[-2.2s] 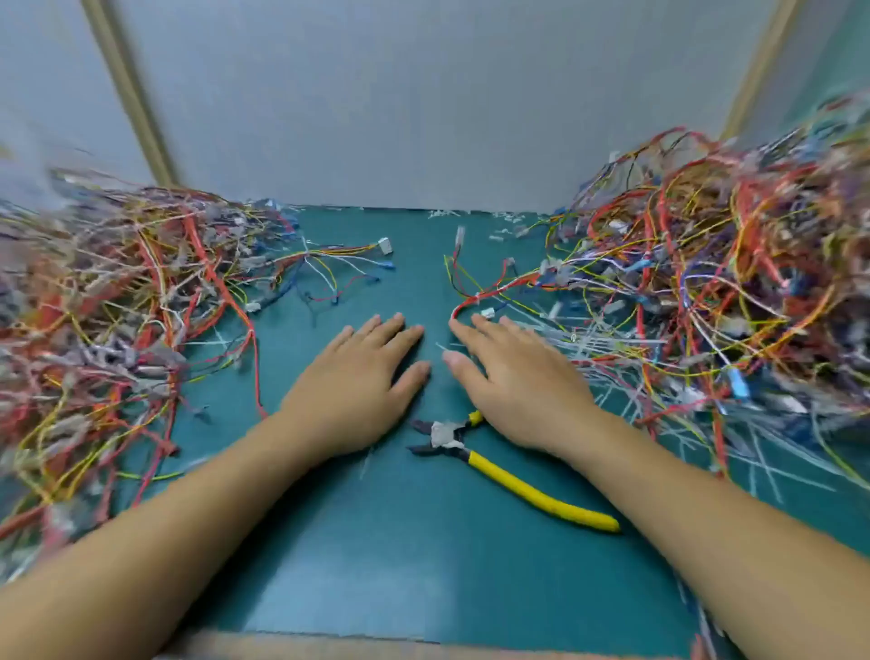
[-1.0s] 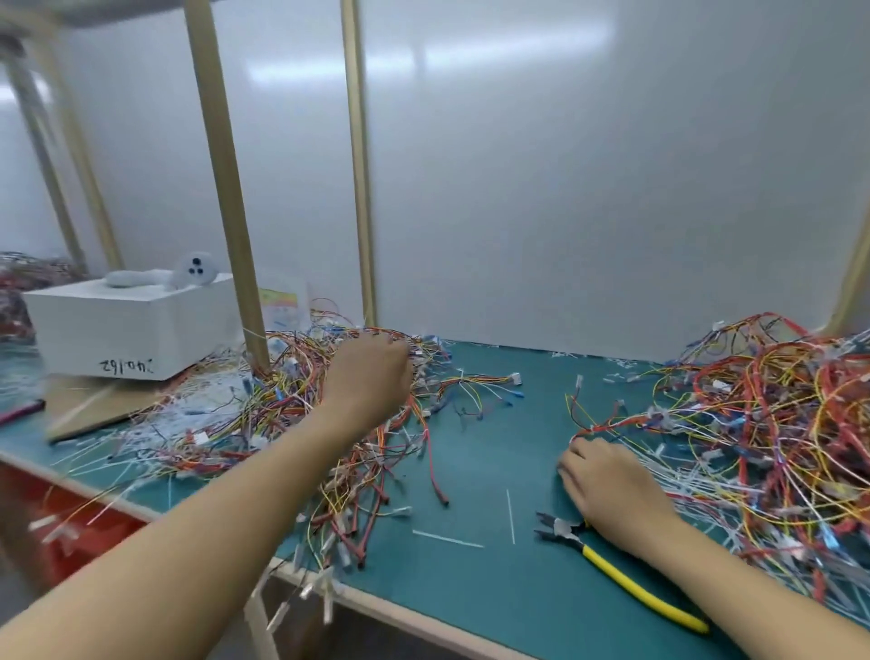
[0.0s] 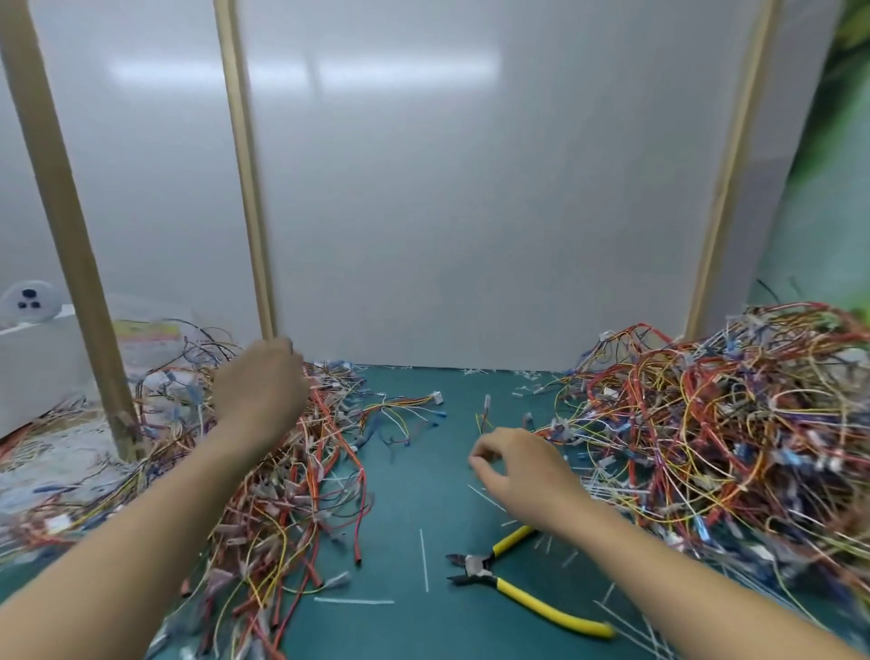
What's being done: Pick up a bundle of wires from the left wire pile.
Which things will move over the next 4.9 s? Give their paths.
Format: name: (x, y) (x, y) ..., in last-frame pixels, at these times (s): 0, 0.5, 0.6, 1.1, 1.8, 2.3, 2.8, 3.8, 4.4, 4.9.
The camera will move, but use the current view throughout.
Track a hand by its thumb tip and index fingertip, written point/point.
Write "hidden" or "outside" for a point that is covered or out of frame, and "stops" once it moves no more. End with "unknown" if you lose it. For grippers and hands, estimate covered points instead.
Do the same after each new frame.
red and yellow wire bundle: hidden hidden hidden (361, 322) (390, 434) (395, 418) (397, 447) (411, 387) (503, 418) (577, 361)
tangled pile of colored wires: (258, 469) (249, 472) (244, 472) (282, 470) (302, 479) (320, 475) (284, 458) (295, 460) (295, 460) (291, 479)
left hand: (291, 353)/(283, 369) (378, 406)/(375, 439) (362, 398)/(354, 439) (264, 442)/(270, 372) (314, 418)/(332, 403) (381, 363)/(401, 349) (379, 476)/(387, 454) (317, 339)/(333, 347) (423, 425)/(427, 384) (367, 423)/(337, 407)
right hand: (473, 455)/(472, 464) (348, 437)/(335, 444) (329, 438)/(321, 444) (398, 303)/(389, 308) (420, 445)/(415, 440) (378, 384)/(385, 414) (371, 364)/(372, 411) (418, 350)/(416, 374) (486, 328)/(474, 345) (594, 237)/(578, 248)

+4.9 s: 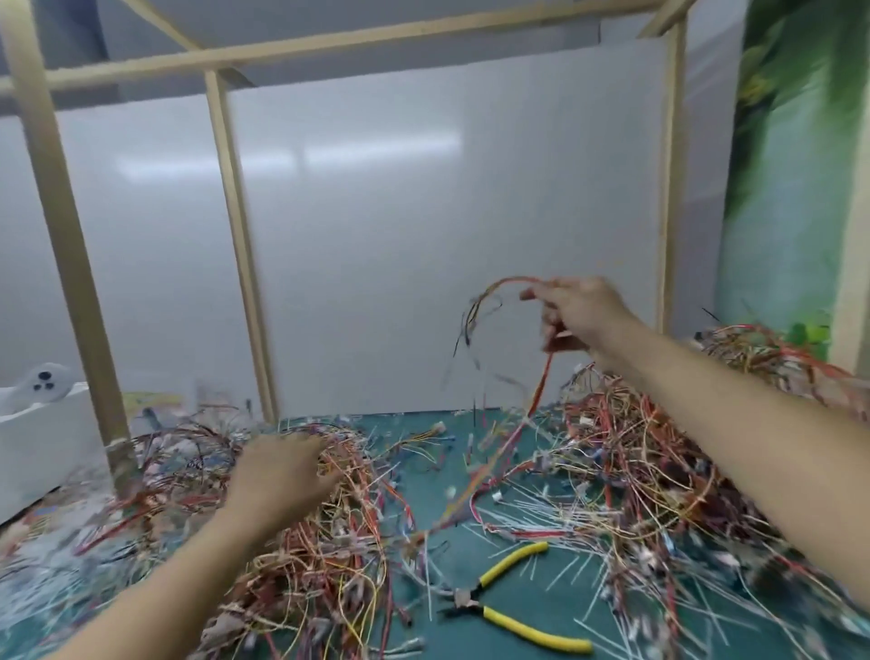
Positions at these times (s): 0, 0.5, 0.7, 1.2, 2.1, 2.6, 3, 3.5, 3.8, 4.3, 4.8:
red and yellow wire bundle: (533, 395) (416, 477) (412, 466) (444, 418) (418, 504) (407, 489) (421, 504) (415, 508) (422, 503) (441, 503) (441, 503)
tangled pile of colored wires: (285, 524) (230, 522) (230, 522) (268, 506) (268, 522) (261, 523) (267, 521) (268, 534) stops
left hand: (355, 468)/(328, 456) (446, 446)/(449, 468) (438, 413)/(441, 434) (328, 522)/(302, 537) (276, 553)/(246, 549) (274, 507)/(250, 527) (288, 460)/(286, 475) (361, 427)/(366, 444) (321, 530)/(344, 484) (290, 509)/(291, 509) (316, 465)/(319, 471)
right hand: (534, 288)/(521, 298) (446, 465)/(434, 418) (447, 448)/(449, 445) (492, 377)/(505, 393) (369, 465)/(364, 493) (379, 422)/(368, 441) (399, 441)/(391, 460) (350, 454)/(345, 439) (438, 407)/(426, 423) (433, 472)/(425, 455) (358, 515)/(361, 496)

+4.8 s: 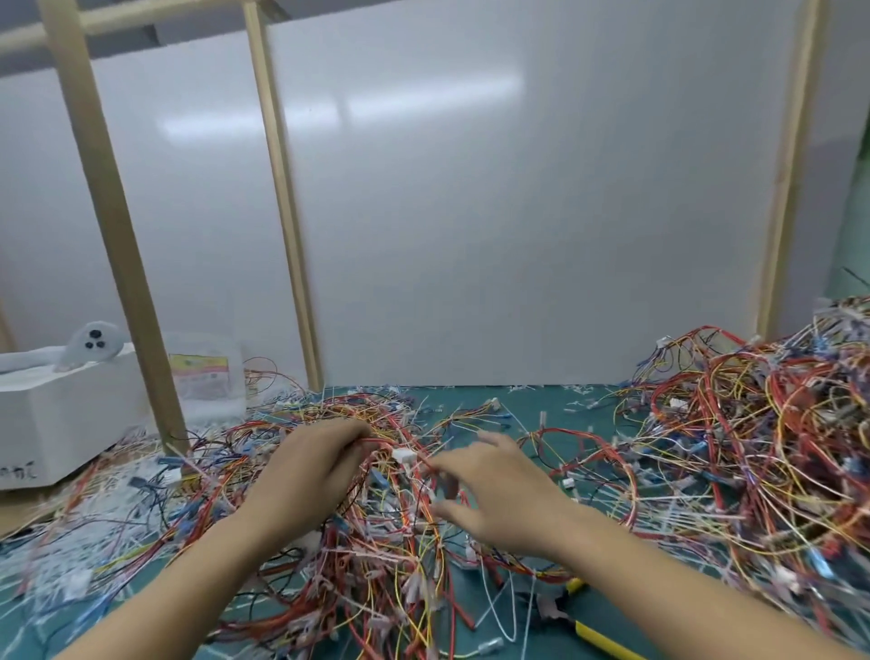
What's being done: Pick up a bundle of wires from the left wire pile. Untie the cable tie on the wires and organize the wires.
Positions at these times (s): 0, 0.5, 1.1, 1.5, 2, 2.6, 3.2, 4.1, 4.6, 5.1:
red and yellow wire bundle: (564, 497) (564, 497) (574, 470) (552, 373) (538, 378) (565, 450) (557, 453) (548, 453) (563, 464) (572, 470)
tangled pile of colored wires: (319, 517) (319, 513) (251, 502) (272, 494) stops
left hand: (374, 441)/(377, 448) (331, 497)/(352, 457) (313, 562)/(362, 544) (480, 422)/(486, 429) (521, 365)/(521, 351) (548, 466)/(560, 447) (539, 456)/(553, 430) (533, 465)/(537, 473) (567, 482)/(552, 495) (568, 501)/(559, 512)
right hand: (423, 502)/(423, 479) (541, 421)/(530, 390) (577, 478)/(569, 471) (538, 363)/(529, 363) (545, 344)/(518, 318) (581, 452)/(559, 472) (570, 467)/(558, 504) (575, 501)/(597, 505) (560, 498)/(569, 518) (581, 502)/(591, 523)

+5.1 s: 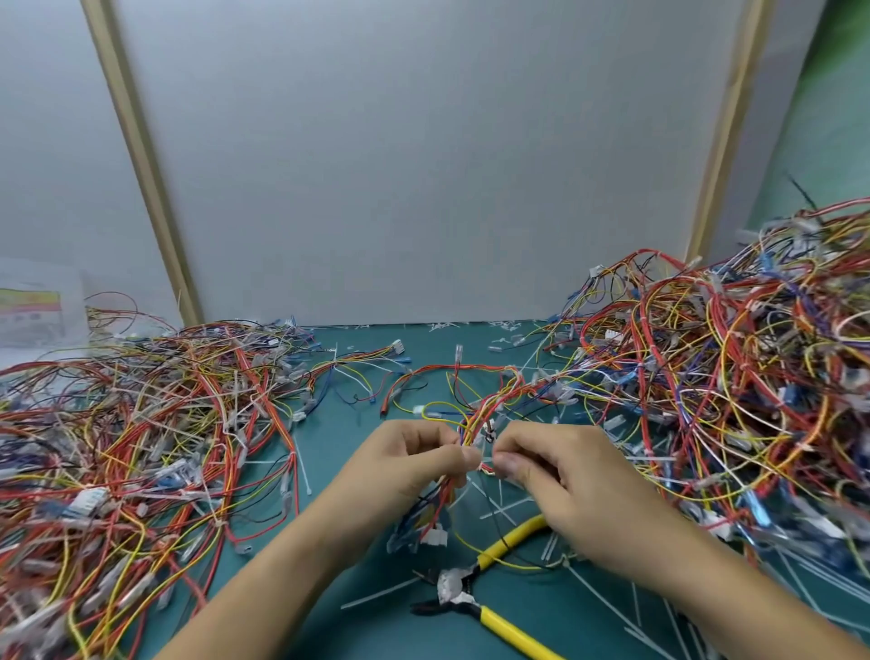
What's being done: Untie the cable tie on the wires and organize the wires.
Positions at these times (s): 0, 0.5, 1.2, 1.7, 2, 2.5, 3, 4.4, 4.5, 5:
red and yellow wire bundle: (469, 433) (465, 445) (474, 440) (499, 438) (494, 417) (455, 405) (437, 409) (432, 413) (434, 414) (442, 430)
left hand: (480, 458)/(469, 472) (468, 453)/(471, 459) (459, 442)/(469, 433) (374, 380)/(402, 393) (406, 379)/(419, 374) (455, 414)/(462, 405) (445, 406)/(433, 401) (456, 443)/(431, 411) (459, 444)/(436, 412) (444, 381)/(471, 418)
right hand: (496, 457)/(506, 483) (498, 450)/(500, 475) (538, 386)/(506, 426) (521, 411)/(501, 427) (517, 416)/(499, 427) (455, 474)/(448, 477) (484, 440)/(479, 458) (477, 453)/(462, 466) (480, 453)/(462, 465) (472, 488)/(471, 505)

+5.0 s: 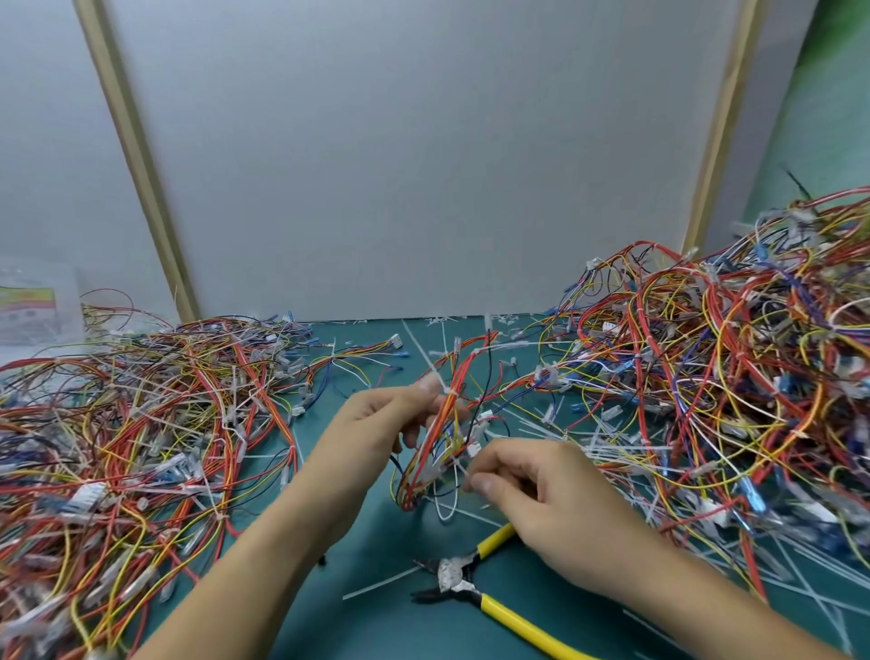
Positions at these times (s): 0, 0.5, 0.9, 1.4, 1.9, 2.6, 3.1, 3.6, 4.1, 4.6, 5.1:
red and yellow wire bundle: (442, 422) (444, 427) (438, 428) (470, 417) (466, 423) (472, 427) (449, 439) (458, 430) (445, 411) (459, 417) (469, 427)
left hand: (443, 372)/(470, 409) (446, 401)/(461, 427) (443, 409)/(411, 411) (478, 438)/(450, 434) (473, 445)/(443, 407) (479, 430)/(454, 412) (387, 358)/(378, 363) (446, 378)/(450, 395) (464, 405)/(477, 430) (480, 424)/(476, 441) (489, 441)/(478, 459)
right hand: (471, 478)/(471, 495) (469, 481)/(480, 504) (465, 490)/(477, 505) (489, 442)/(485, 447) (481, 453)/(485, 475) (487, 452)/(477, 465) (504, 438)/(490, 447) (475, 451)/(452, 448) (512, 407)/(506, 419) (491, 439)/(498, 465) (487, 449)/(525, 486)

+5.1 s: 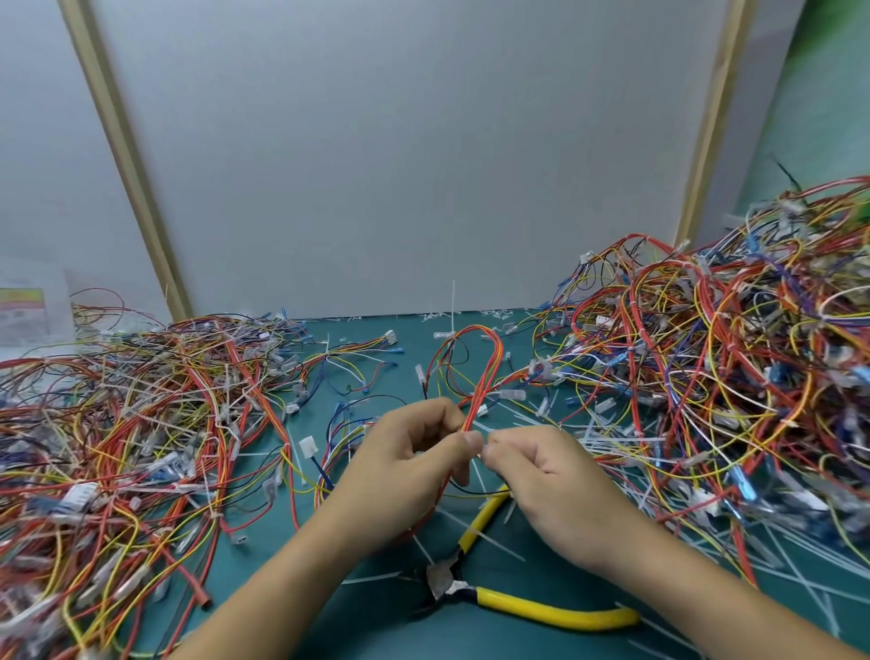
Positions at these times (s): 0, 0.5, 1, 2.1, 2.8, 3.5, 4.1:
red and yellow wire bundle: (462, 422) (460, 427) (449, 474) (495, 465) (468, 495) (476, 498) (468, 497)
left hand: (481, 434)/(471, 453) (474, 433)/(462, 456) (478, 429)/(487, 433) (482, 460)/(495, 463) (463, 410)/(472, 397) (475, 418)/(481, 391) (471, 422)/(475, 377)
right hand: (480, 443)/(518, 479) (477, 439)/(519, 475) (467, 499)/(515, 517) (537, 377)/(510, 410) (467, 423)/(449, 467) (494, 405)/(492, 412) (479, 414)/(487, 453)

